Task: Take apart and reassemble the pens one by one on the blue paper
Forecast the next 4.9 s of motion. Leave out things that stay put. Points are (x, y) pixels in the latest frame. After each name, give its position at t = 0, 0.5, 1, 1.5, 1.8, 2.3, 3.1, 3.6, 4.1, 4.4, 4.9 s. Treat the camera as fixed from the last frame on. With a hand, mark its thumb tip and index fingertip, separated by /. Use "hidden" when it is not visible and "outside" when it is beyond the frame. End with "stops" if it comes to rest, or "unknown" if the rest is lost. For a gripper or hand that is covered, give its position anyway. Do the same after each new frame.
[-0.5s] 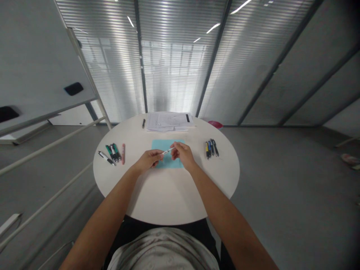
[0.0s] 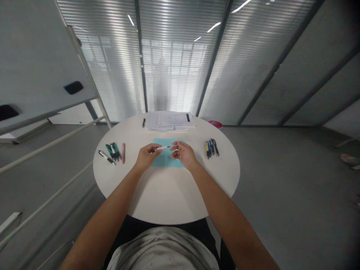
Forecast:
white pen barrel: (175, 150) (175, 150) (175, 150) (175, 150) (178, 151) (183, 141) (182, 142) (184, 140) (176, 144) (176, 144) (175, 148)
right hand: (177, 141)/(174, 145) (173, 145)/(171, 146) (172, 143)/(171, 147) (184, 143)/(185, 141) (179, 152)/(182, 152) (187, 140)/(184, 138) (185, 136)/(183, 140) (186, 136)/(184, 139) (176, 141)/(177, 142) (173, 145)/(177, 141) (172, 146)/(176, 149)

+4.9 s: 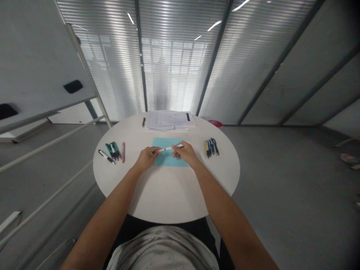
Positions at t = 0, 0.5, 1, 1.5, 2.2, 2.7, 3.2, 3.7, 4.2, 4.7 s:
right hand: (172, 145)/(176, 148) (177, 143)/(179, 152) stops

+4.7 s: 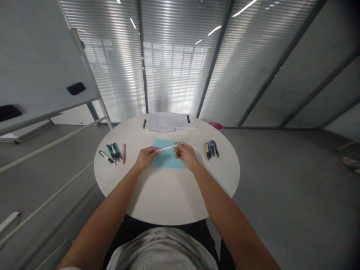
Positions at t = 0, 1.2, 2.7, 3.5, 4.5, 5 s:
white pen with tip section: (169, 147) (188, 156) (188, 150) (181, 146) stops
white pen barrel: (174, 146) (192, 152) (191, 148) (185, 147) (187, 148) (183, 145)
right hand: (178, 143)/(175, 145) (198, 141)/(197, 145) (200, 138)/(197, 144) (174, 146)/(177, 146) (178, 149)/(175, 153) (177, 149)/(175, 155)

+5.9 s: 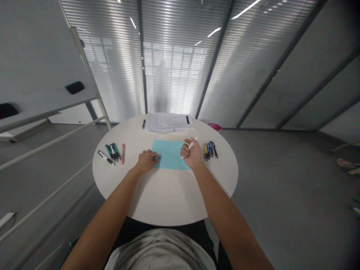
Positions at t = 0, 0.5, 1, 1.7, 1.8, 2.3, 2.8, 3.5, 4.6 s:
white pen with tip section: (187, 151) (191, 151) (190, 148) (200, 143) (198, 144) (203, 147) (203, 147) (204, 152) (204, 152)
white pen barrel: (190, 146) (195, 146) (195, 144) (200, 142) (198, 142) (203, 145) (203, 146) stops
left hand: (158, 159)/(160, 157) (157, 160)/(159, 157) (158, 159)/(159, 158) (158, 159)/(160, 157) (158, 159)/(159, 157) (158, 160)/(159, 157) (157, 159)/(159, 157) (158, 159)/(160, 157) (140, 150)/(140, 150)
right hand: (190, 139)/(187, 142) (203, 138)/(196, 150) (202, 138)/(193, 147) (195, 151)/(196, 141) (196, 152)/(194, 146) (196, 152)/(198, 151) (197, 153)/(197, 153) (192, 152)/(195, 153) (173, 156)/(170, 156)

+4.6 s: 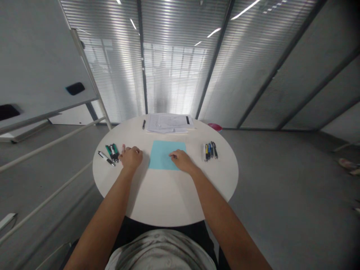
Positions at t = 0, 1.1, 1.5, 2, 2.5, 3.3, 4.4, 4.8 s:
pink pen: (123, 151) (159, 148) (166, 150) stops
left hand: (139, 151)/(139, 151) (154, 152)/(154, 150) (158, 152)/(159, 153) (155, 149)/(155, 150) (154, 148)/(154, 150) stops
right hand: (173, 157)/(169, 156) (173, 151)/(171, 150) (178, 146)/(175, 148) (179, 145)/(176, 148) (180, 145)/(183, 151) (180, 144)/(182, 151) (180, 145)/(181, 149) (179, 146)/(181, 148)

